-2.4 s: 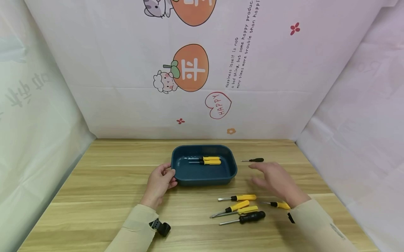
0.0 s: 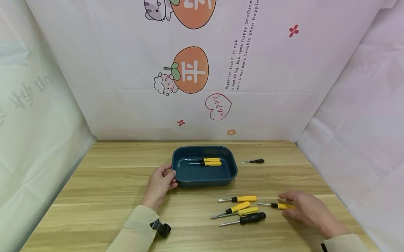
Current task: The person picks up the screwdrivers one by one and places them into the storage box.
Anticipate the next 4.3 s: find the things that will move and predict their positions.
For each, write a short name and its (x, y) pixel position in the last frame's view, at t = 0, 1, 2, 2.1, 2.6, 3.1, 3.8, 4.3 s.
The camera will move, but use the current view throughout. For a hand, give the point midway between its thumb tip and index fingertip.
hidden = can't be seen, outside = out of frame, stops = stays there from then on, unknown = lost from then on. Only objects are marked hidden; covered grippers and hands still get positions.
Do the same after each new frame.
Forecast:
right hand: (284, 206) (289, 210) (293, 211) (293, 210) (292, 210) (293, 210) (295, 208) (293, 204)

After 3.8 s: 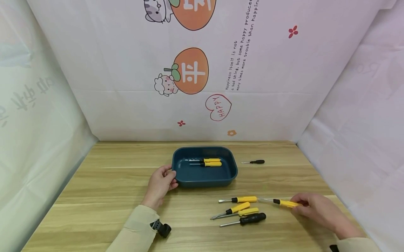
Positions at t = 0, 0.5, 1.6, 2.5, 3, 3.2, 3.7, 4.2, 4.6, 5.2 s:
yellow and black screwdriver: (280, 202) (277, 198) (260, 187) (239, 177) (229, 171) (225, 169) (218, 165) (215, 165) (211, 165) (207, 167)
right hand: (295, 208) (293, 204) (276, 191) (255, 179) (244, 174) (240, 172) (233, 166) (229, 165) (225, 165) (221, 167)

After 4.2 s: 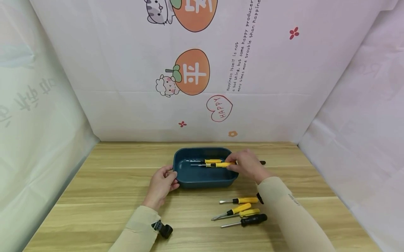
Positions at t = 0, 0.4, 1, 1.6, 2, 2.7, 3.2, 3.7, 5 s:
yellow and black screwdriver: (216, 165) (212, 166) (208, 168) stops
right hand: (230, 166) (226, 166) (222, 168) stops

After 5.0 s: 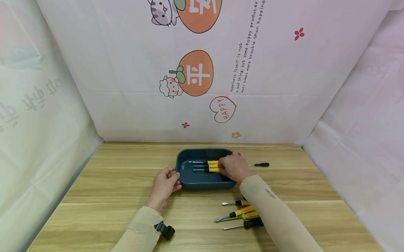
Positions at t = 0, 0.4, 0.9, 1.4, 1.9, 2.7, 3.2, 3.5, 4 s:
right hand: (224, 171) (224, 171) (223, 168) (226, 166) (230, 170) (241, 176) (249, 183) (251, 187) (253, 194)

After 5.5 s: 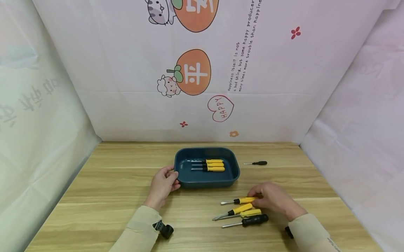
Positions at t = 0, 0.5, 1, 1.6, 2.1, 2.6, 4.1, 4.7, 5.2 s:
yellow and black flathead screwdriver: (240, 201) (240, 201) (240, 198) (237, 190) (230, 182) (221, 176) (211, 170) stops
right hand: (254, 201) (254, 202) (254, 200) (252, 191) (246, 183) (236, 176) (226, 171) stops

